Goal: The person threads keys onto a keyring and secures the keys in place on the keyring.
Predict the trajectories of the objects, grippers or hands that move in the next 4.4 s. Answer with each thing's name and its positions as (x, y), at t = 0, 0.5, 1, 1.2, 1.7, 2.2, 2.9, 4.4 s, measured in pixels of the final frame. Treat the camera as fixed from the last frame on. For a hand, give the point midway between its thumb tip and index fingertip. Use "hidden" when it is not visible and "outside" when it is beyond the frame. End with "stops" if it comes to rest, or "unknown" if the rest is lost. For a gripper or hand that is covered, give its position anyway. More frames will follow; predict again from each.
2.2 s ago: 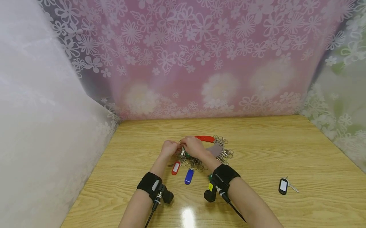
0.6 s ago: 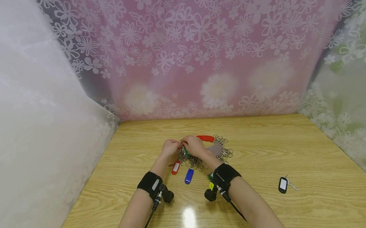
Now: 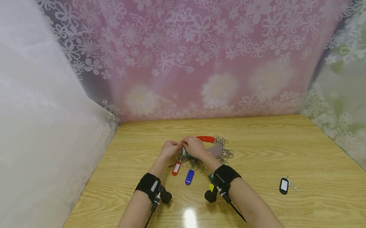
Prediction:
key with green tag: (186, 153) (187, 153) (187, 153) (187, 153) (186, 152) (186, 152) (186, 153) (170, 165)
left hand: (184, 147) (185, 147) (183, 147) (185, 146) (186, 145) (185, 146) (184, 148) (175, 151)
right hand: (184, 144) (184, 144) (184, 143) (185, 143) (185, 143) (185, 144) (184, 144) (177, 158)

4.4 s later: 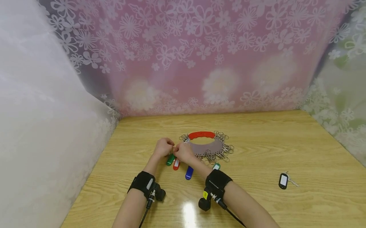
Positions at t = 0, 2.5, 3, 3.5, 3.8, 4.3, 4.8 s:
key with black tag: (284, 181) (286, 180) (289, 181) (289, 180) (288, 178) (288, 182) (291, 182)
left hand: (175, 147) (227, 160) (223, 157) stops
right hand: (178, 153) (291, 178) (295, 179) (294, 179) (289, 175) (284, 170) (293, 171)

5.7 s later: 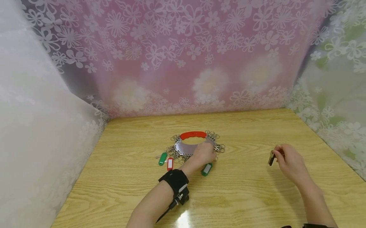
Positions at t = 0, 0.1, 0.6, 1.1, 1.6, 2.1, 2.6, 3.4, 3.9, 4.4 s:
key with black tag: (272, 158) (267, 155) (249, 150) (243, 156) (225, 156) (221, 155) stops
right hand: (277, 152) (273, 151) (254, 144) (240, 145) (221, 149) (218, 145) stops

